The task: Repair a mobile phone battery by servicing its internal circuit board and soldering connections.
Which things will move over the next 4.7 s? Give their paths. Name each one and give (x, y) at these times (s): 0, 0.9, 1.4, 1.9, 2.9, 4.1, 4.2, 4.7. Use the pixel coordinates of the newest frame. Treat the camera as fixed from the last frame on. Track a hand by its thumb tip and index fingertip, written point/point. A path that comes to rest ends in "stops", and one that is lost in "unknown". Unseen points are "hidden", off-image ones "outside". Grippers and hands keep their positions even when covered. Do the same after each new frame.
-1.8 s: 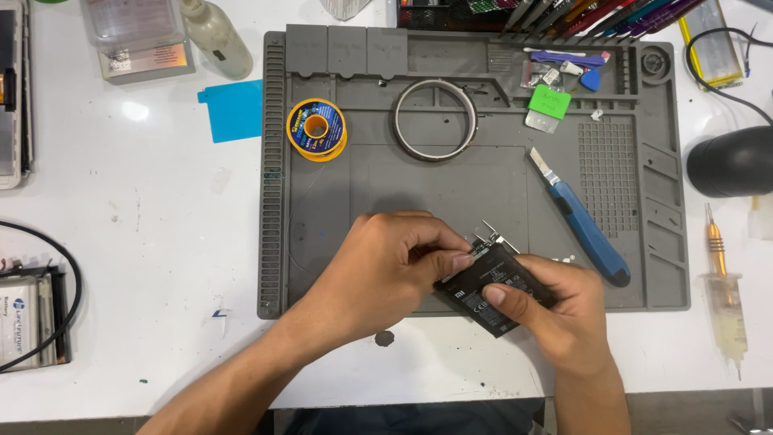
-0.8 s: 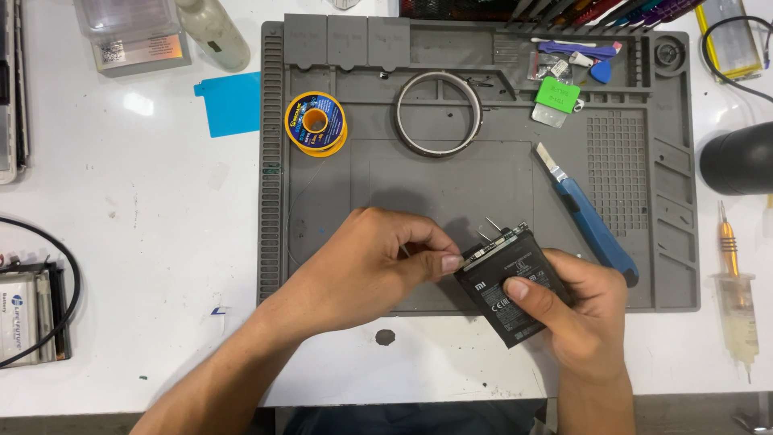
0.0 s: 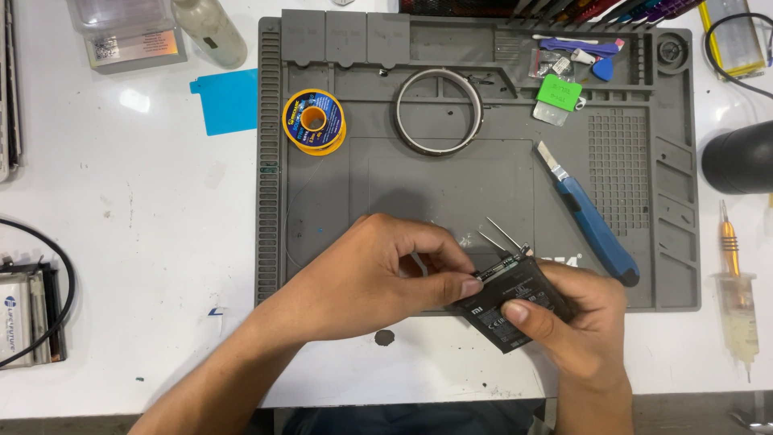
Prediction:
black phone battery: (510, 302) (509, 310) (507, 311) (508, 310) (513, 302) (571, 260) (573, 260) (590, 260)
left hand: (473, 284)/(471, 294) (477, 291)/(477, 305) (474, 288)/(477, 307) (473, 289)/(476, 305) (488, 286)/(484, 277) (509, 300)/(496, 292) (508, 301)/(496, 294) (514, 303)/(514, 277)
right hand: (509, 304)/(504, 303) (508, 313)/(505, 310) (507, 313)/(503, 309) (507, 313)/(503, 309) (497, 308)/(502, 311) (571, 276)/(634, 211) (575, 273)/(639, 211) (596, 273)/(640, 199)

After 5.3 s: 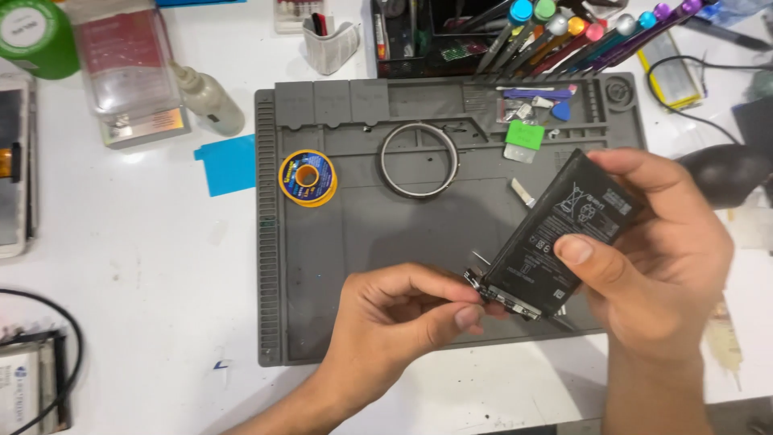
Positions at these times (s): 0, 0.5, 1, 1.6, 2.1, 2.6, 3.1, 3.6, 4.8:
black phone battery: (560, 236) (551, 245) (556, 251) (562, 250) (562, 250) (561, 249) (560, 251) stops
left hand: (477, 315)/(473, 307) (477, 295)/(471, 291) (481, 302)/(471, 304) (488, 313)/(475, 296) (490, 313)/(478, 298) (486, 309)/(493, 289) (497, 319)/(494, 316) stops
right hand: (567, 241)/(601, 162) (554, 243)/(581, 177) (565, 247)/(593, 183) (564, 247)/(593, 182) (562, 246)/(585, 183) (561, 245)/(586, 181) (563, 250)/(583, 183) (565, 248)/(576, 180) (563, 247)/(577, 180)

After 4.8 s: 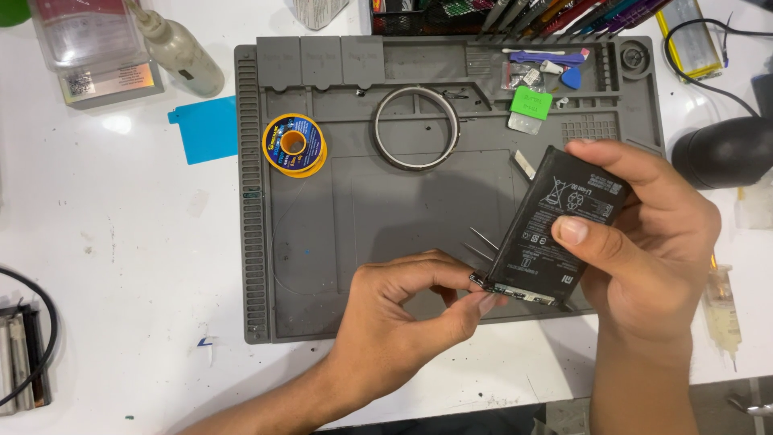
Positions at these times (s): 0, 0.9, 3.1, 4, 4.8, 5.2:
black phone battery: (558, 227) (550, 218) (439, 235) (428, 227) stops
flux syringe with orange screwdriver plunger: (719, 302) (719, 302) (756, 301) (490, 213) (492, 219) (487, 222)
left hand: (491, 303)/(490, 302) (484, 288)/(487, 289) (409, 268)/(424, 228) (410, 261)/(430, 251) (415, 269)/(434, 250) (416, 268)/(433, 251)
right hand: (567, 225)/(584, 151) (555, 211)/(577, 144) outside (557, 187)/(508, 221) (551, 191)/(504, 226) (548, 194)/(501, 229)

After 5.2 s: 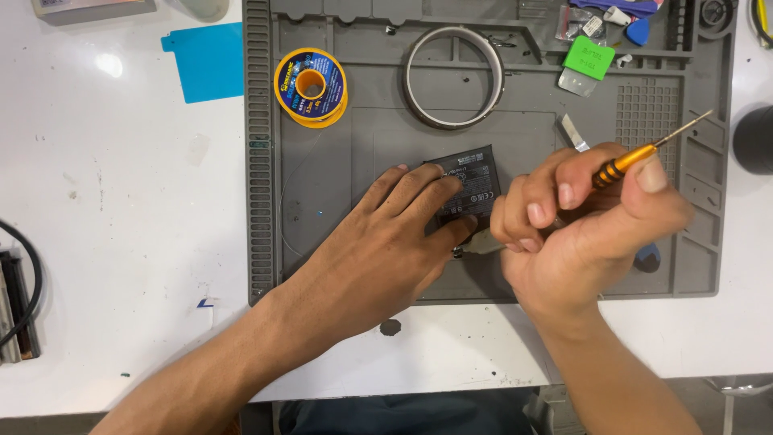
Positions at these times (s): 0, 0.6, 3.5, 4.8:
flux syringe with orange screwdriver plunger: (589, 191) (591, 193) outside outside
black soldering iron: hidden hidden (746, 366) (696, 319)
left hand: (448, 239)/(469, 221) (450, 240)/(469, 221) outside (498, 417)/(485, 414)

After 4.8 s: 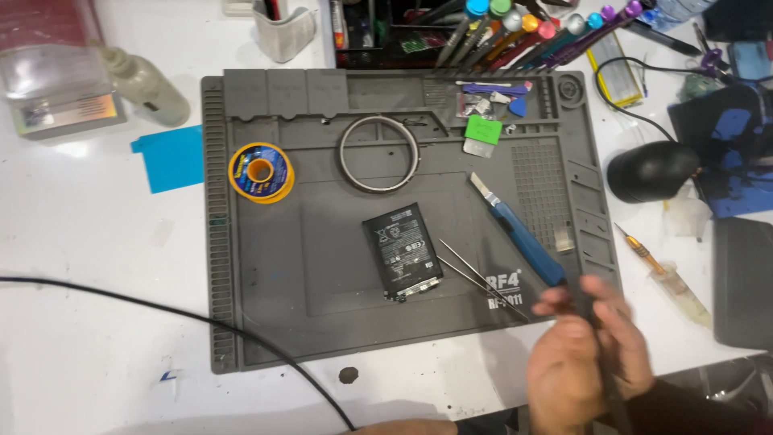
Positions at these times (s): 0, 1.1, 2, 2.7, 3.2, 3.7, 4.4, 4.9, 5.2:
black soldering iron: (588, 326) (489, 351) stops
left hand: outside (367, 323)/(383, 293) (367, 317)/(381, 292) (371, 317)/(376, 279) stops
right hand: (578, 332)/(598, 315) (452, 332)/(456, 337) (446, 329)/(449, 330) stops

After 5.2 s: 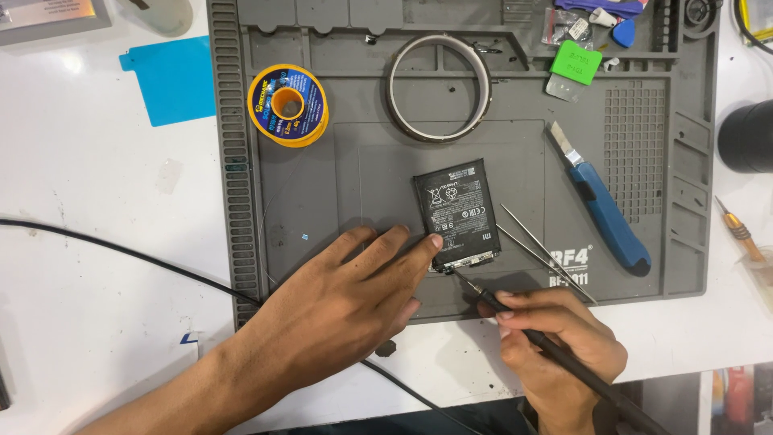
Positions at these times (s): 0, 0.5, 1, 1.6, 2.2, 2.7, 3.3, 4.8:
black soldering iron: (548, 346) (549, 342) (550, 345) (553, 345) (546, 351) (540, 361) (545, 353) (622, 387)
metal tweezers: (546, 255) (546, 255) (546, 255) (546, 255) (546, 255) (546, 255) (546, 255) (601, 221)
left hand: (417, 299)/(431, 253) (418, 298)/(431, 254) (417, 299)/(431, 253) (394, 290)/(424, 257) (387, 255)/(414, 232) (369, 228)/(397, 216) (368, 242)/(400, 223) (570, 263)/(612, 212)
right hand: (498, 316)/(505, 313) (497, 318)/(506, 312) (498, 321)/(505, 314) (505, 321)/(510, 317) (500, 331)/(505, 329) (500, 343)/(500, 341) (504, 330)/(504, 332) (641, 398)/(630, 404)

